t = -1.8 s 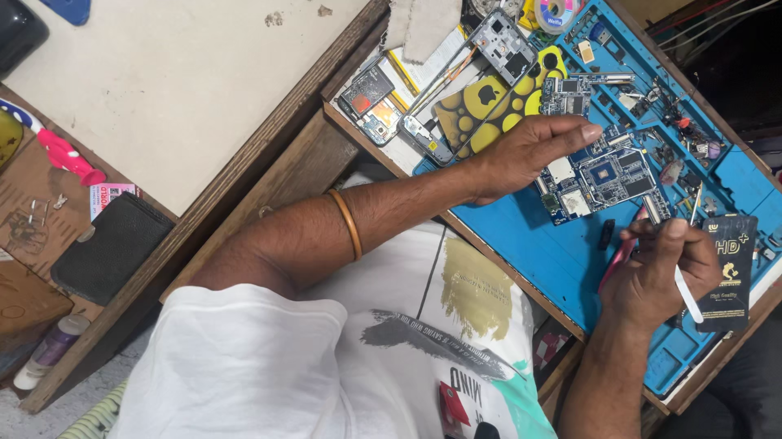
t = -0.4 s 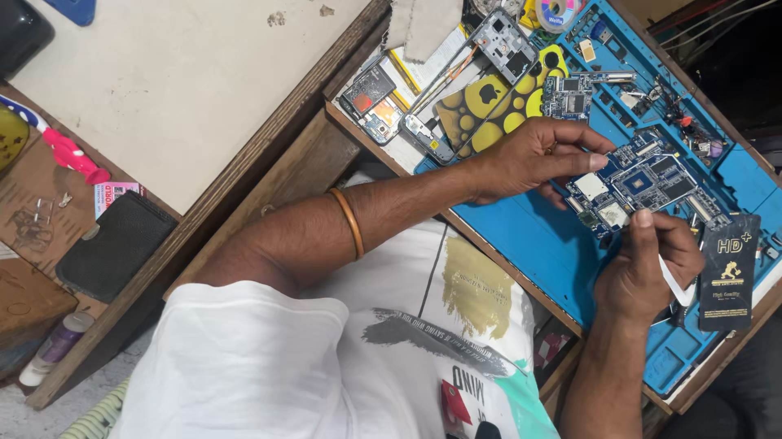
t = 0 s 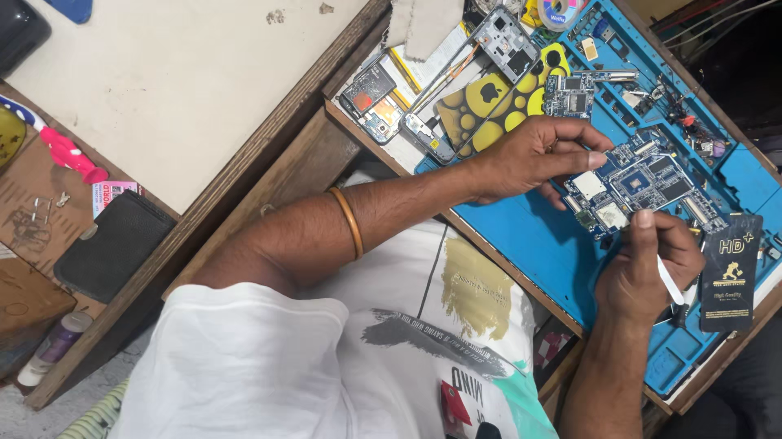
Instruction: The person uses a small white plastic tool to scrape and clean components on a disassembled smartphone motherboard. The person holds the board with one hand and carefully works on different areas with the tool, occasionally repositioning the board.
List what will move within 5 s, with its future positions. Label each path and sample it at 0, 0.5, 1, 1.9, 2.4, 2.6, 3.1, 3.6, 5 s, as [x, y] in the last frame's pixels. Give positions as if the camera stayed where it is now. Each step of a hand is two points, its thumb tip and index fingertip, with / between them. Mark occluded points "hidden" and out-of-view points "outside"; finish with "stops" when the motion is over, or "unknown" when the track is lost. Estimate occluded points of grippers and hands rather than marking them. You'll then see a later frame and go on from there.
blue circuit board with silver card slots: [633, 184] [634, 172] [623, 174] [624, 181] [623, 181] [624, 182] [623, 187] [624, 160] [621, 144]
thin silvery-white tweezer-like tool: [666, 271] [653, 262] [653, 265] [661, 267] [646, 258] [644, 258] [644, 260] [656, 259] [634, 244]
left hand: [598, 161]/[613, 153] [595, 149]/[608, 138] [598, 171]/[603, 147] [601, 180]/[599, 160] [600, 180]/[597, 163] [601, 181]/[594, 165] [599, 184]/[599, 168] [598, 160]/[601, 138] [595, 148]/[600, 115]
right hand: [646, 219]/[631, 225] [630, 219]/[634, 206] [628, 218]/[630, 213] [639, 216]/[636, 213] [618, 214]/[626, 205] [616, 210]/[625, 212] [616, 211]/[615, 215] [662, 230]/[645, 225] [620, 216]/[628, 206]

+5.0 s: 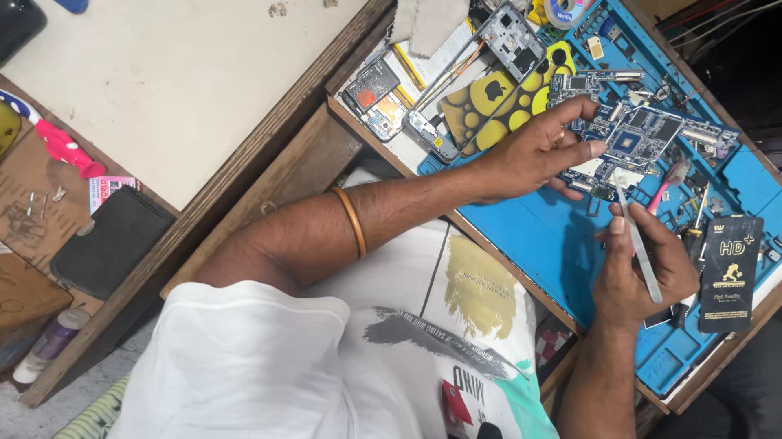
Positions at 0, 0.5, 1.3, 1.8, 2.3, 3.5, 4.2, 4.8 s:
blue circuit board with silver card slots: [627, 145] [628, 146] [626, 144] [626, 144] [632, 172] [620, 188] [623, 183] [616, 192]
thin silvery-white tweezer-like tool: [639, 246] [671, 243] [654, 255] [649, 260] [646, 242] [646, 237] [625, 249] [642, 243]
left hand: [601, 149]/[606, 116] [601, 148]/[607, 116] [602, 146]/[608, 120] [599, 145]/[605, 117] [592, 186]/[614, 137] [592, 194]/[619, 154] [597, 189]/[621, 148] [596, 196]/[622, 160]
right hand: [624, 217]/[633, 208] [658, 215]/[661, 212] [640, 223]/[642, 220] [632, 226]/[637, 221] [638, 216]/[644, 204] [637, 211]/[650, 208] [617, 216]/[621, 209] [632, 212]/[634, 212]

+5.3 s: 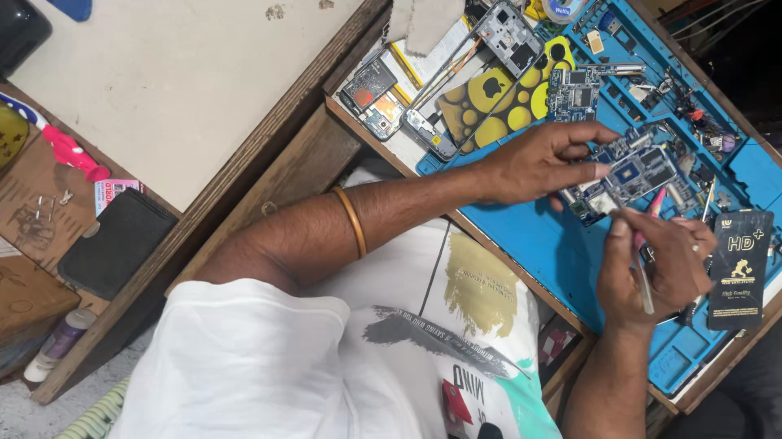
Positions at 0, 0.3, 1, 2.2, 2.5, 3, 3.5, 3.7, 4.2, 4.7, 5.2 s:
blue circuit board with silver card slots: [626, 174] [625, 163] [623, 153] [635, 166] [633, 168] [608, 165] [609, 159] [609, 151] [611, 144] [606, 161] [601, 177]
thin silvery-white tweezer-like tool: [635, 254] [666, 256] [612, 236] [612, 229] [610, 226] [689, 255] [668, 253] [668, 251] [648, 255] [621, 243] [723, 286]
left hand: [603, 171]/[620, 140] [594, 152]/[610, 126] [595, 167]/[619, 98] [592, 179]/[626, 127] [590, 177]/[620, 125] [593, 142]/[618, 111] [584, 140]/[614, 102] [577, 145]/[606, 107] [580, 140]/[606, 96] [596, 174]/[607, 118] [599, 179]/[618, 135]
right hand: [627, 218]/[625, 215] [663, 222]/[664, 214] [600, 213]/[609, 198] [603, 206]/[605, 198] [603, 213]/[602, 201] [682, 239]/[688, 231] [662, 235]/[667, 226] [662, 232]/[668, 222] [643, 234]/[645, 227] [613, 229]/[627, 213] [715, 266]/[724, 242]

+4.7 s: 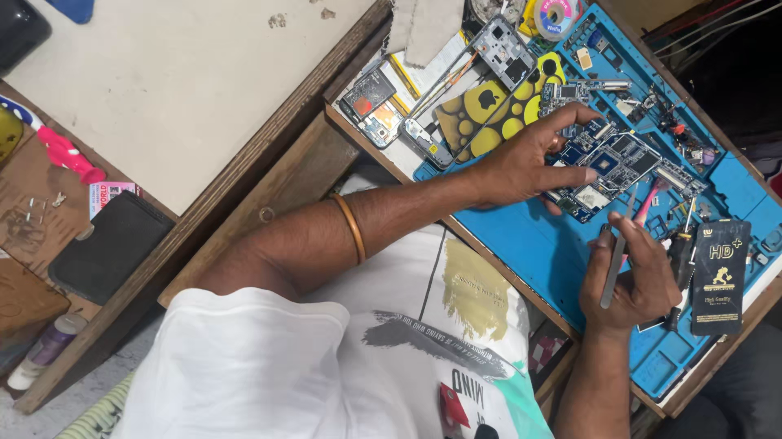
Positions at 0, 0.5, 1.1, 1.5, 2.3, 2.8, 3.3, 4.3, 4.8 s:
blue circuit board with silver card slots: [604, 166] [599, 182] [592, 173] [631, 134] [618, 118] [615, 110] [615, 115] [613, 113] [607, 102]
thin silvery-white tweezer-like tool: [618, 246] [718, 290] [679, 265] [646, 252] [650, 253] [645, 252] [626, 240] [605, 255] [613, 260]
left hand: [594, 179]/[604, 125] [596, 184]/[615, 141] [604, 148]/[615, 123] [607, 180]/[610, 173] [608, 168]/[602, 177] [599, 162]/[604, 165] [594, 172]/[605, 168] [591, 172]/[597, 171] [595, 159]/[600, 161]
right hand: [610, 233]/[624, 217] [710, 269]/[718, 246] [639, 228]/[633, 230] [615, 213]/[616, 209] [634, 234]/[629, 226] [627, 232]/[626, 221] [613, 217]/[617, 206] [593, 231]/[593, 224] [598, 229]/[597, 225]

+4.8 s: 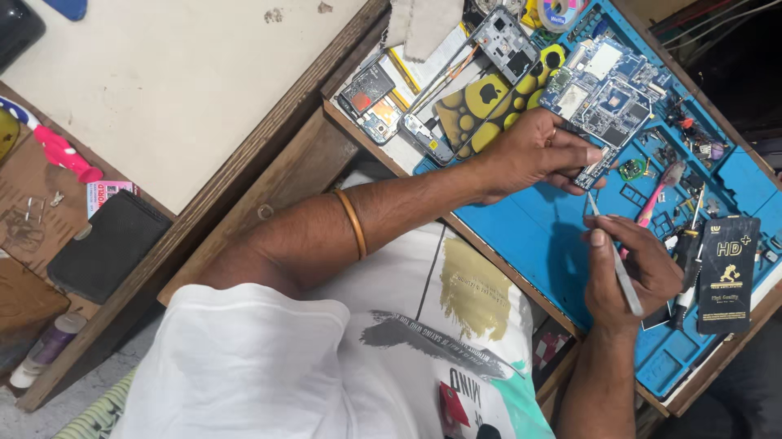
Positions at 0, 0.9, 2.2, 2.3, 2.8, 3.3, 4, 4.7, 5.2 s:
blue circuit board with silver card slots: [608, 96] [623, 107] [609, 137] [612, 143] [616, 141] [606, 141] [596, 132] [604, 137] [600, 163]
thin silvery-white tweezer-like tool: [615, 256] [635, 256] [678, 263] [686, 260] [685, 249] [671, 244] [664, 256] [649, 246] [629, 251]
left hand: [596, 155]/[601, 156] [600, 166]/[607, 164] [603, 121]/[609, 135] [611, 149]/[614, 147] [609, 153]/[615, 142] [603, 144]/[610, 136] [592, 134]/[596, 138] [595, 152]/[604, 139] [592, 190]/[613, 150]
right hand: [600, 225]/[599, 221] [620, 228]/[621, 225] [666, 204]/[648, 207] [676, 205]/[657, 207] [664, 204]/[666, 201] [652, 205]/[661, 196] [661, 235]/[674, 222] [653, 227]/[653, 214] [629, 223]/[632, 220]

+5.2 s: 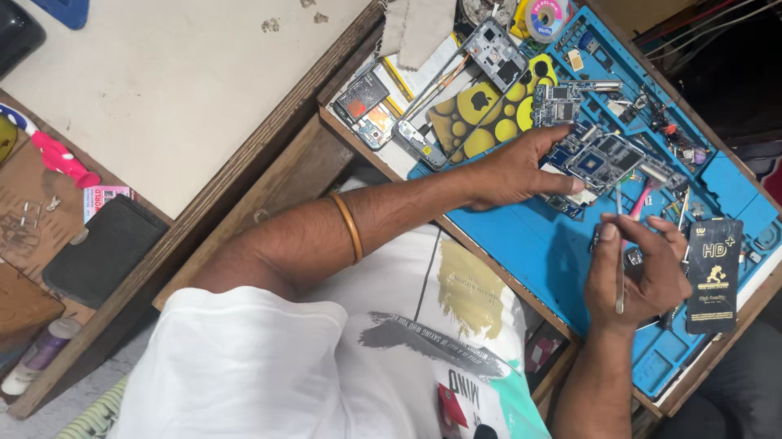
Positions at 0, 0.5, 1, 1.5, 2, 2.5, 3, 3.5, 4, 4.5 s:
blue circuit board with silver card slots: [590, 165] [587, 171] [582, 172] [581, 176] [579, 176] [587, 172] [580, 182] [594, 175] [587, 206] [610, 183]
thin silvery-white tweezer-like tool: [620, 250] [631, 237] [632, 241] [638, 245] [644, 242] [617, 239] [649, 245] [615, 236] [667, 267] [644, 267]
left hand: [582, 191]/[602, 151] [584, 191]/[601, 159] [581, 189]/[598, 157] [577, 193]/[598, 167] [576, 194]/[597, 162] [586, 190]/[601, 157] [576, 200]/[595, 174] [590, 191]/[597, 168] [579, 227]/[597, 206] [593, 183]/[610, 132]
right hand: [618, 222]/[622, 219] [629, 224]/[631, 214] [620, 225]/[627, 218] [627, 231]/[635, 227] [623, 223]/[630, 218] [608, 214]/[617, 210] [632, 223]/[635, 219] [607, 222]/[611, 213] [648, 223]/[644, 222] [604, 231]/[610, 227]

